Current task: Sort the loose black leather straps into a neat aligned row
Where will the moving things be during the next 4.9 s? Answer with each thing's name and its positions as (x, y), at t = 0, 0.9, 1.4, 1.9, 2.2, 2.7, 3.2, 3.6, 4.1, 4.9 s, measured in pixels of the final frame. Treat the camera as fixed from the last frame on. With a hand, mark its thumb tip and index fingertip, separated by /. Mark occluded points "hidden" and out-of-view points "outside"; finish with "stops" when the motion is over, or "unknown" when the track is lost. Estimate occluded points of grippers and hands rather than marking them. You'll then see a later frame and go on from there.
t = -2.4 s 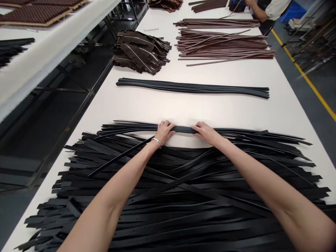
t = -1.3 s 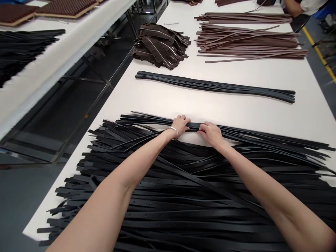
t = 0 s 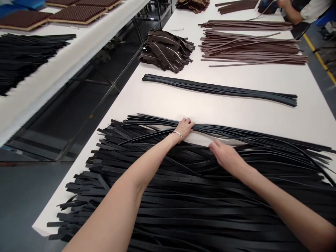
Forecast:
bundle of black leather straps: (205, 130) (204, 127) (202, 127) (204, 128) (203, 128) (205, 127) (205, 127) (200, 126) (194, 126) (198, 108)
left hand: (191, 129)/(194, 125) (189, 129)/(194, 124) (192, 130)/(194, 123) (191, 130)/(194, 123) (192, 130)/(194, 123) (190, 130)/(194, 122) (189, 129)/(193, 121) (175, 129)/(180, 120) (170, 130)/(173, 116) (169, 112)/(171, 106)
right hand: (213, 150)/(209, 151) (207, 170)/(207, 172) (198, 130)/(197, 130) (205, 164)/(205, 166) (204, 134)/(206, 135) (240, 135)/(239, 128) unknown

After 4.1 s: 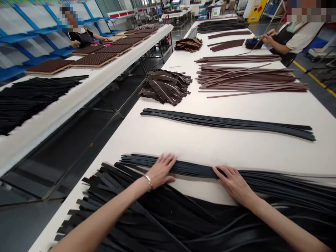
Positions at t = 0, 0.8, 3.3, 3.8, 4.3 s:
bundle of black leather straps: (200, 170) (202, 147) hidden hidden hidden
aligned row of black leather straps: (223, 122) (223, 122) (210, 126) (216, 127) (217, 124)
left hand: (170, 176)/(174, 157) (170, 150)/(172, 142) (145, 122)/(129, 112) (145, 121)/(141, 112) (174, 128)/(173, 114)
right hand: (222, 180)/(213, 169) (272, 154)/(280, 140) unknown

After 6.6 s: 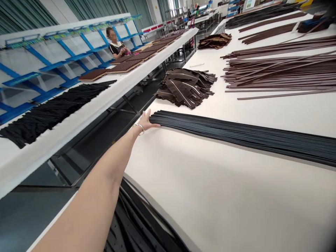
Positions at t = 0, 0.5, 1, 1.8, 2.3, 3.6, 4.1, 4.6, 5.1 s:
aligned row of black leather straps: (244, 135) (272, 158) stops
bundle of black leather straps: hidden hidden outside (257, 205) (241, 198) (261, 217) (245, 210) (238, 209) (247, 209)
left hand: (159, 124)/(148, 108) outside outside (158, 189)/(153, 183) (171, 183)/(175, 172) outside (213, 207)/(211, 210) (215, 194)/(215, 193) (216, 195)/(215, 195)

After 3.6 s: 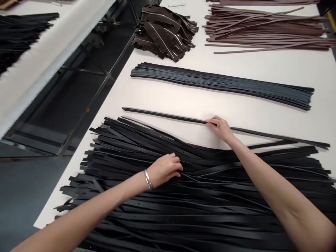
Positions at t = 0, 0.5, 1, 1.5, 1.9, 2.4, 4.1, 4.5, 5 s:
bundle of black leather straps: (213, 123) (206, 123) (203, 124) (207, 123) (206, 122) (209, 122) stops
left hand: (182, 176)/(182, 174) (190, 126)/(188, 126) (191, 121)/(191, 120) (191, 121)/(191, 121) (191, 121)/(191, 120) (189, 121)/(192, 121) (155, 138)/(154, 136) (187, 182)/(187, 181) (193, 158)/(196, 156)
right hand: (208, 123)/(204, 121) (205, 122)/(201, 122) (217, 134)/(214, 130) unknown

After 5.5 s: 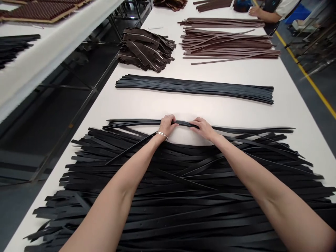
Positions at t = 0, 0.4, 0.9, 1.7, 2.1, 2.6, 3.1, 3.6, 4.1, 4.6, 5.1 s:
bundle of black leather straps: (190, 125) (196, 124) (191, 125) (194, 125) (193, 126) (189, 125) (192, 125) (193, 125) (197, 124) (198, 125) (194, 124)
left hand: (177, 125)/(176, 123) (170, 161)/(173, 156) (184, 130)/(182, 131) (173, 166)/(171, 168) (177, 147)/(178, 143) (179, 126)/(180, 121) (180, 126)/(180, 122) (181, 126)/(181, 122) (182, 141)/(185, 134) (174, 172)/(178, 173) (175, 125)/(174, 122)
right hand: (191, 127)/(187, 123) (193, 126)/(189, 123) (192, 126)/(188, 123) (192, 127)/(189, 123) (191, 127)/(187, 123) (195, 130)/(192, 122) (299, 132)/(290, 120) (201, 130)/(198, 122) (192, 126)/(188, 121) stops

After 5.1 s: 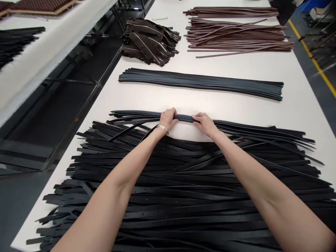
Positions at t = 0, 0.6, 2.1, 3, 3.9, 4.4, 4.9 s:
left hand: (177, 119)/(176, 117) (173, 179)/(173, 175) (165, 176)/(164, 176) (138, 139)/(138, 138) (177, 119)/(177, 113) (173, 116)/(175, 110) (174, 116)/(175, 110)
right hand: (194, 122)/(190, 117) (195, 122)/(190, 117) (194, 123)/(191, 117) (194, 124)/(190, 117) (186, 126)/(189, 117) (235, 128)/(223, 120) (248, 121)/(250, 112)

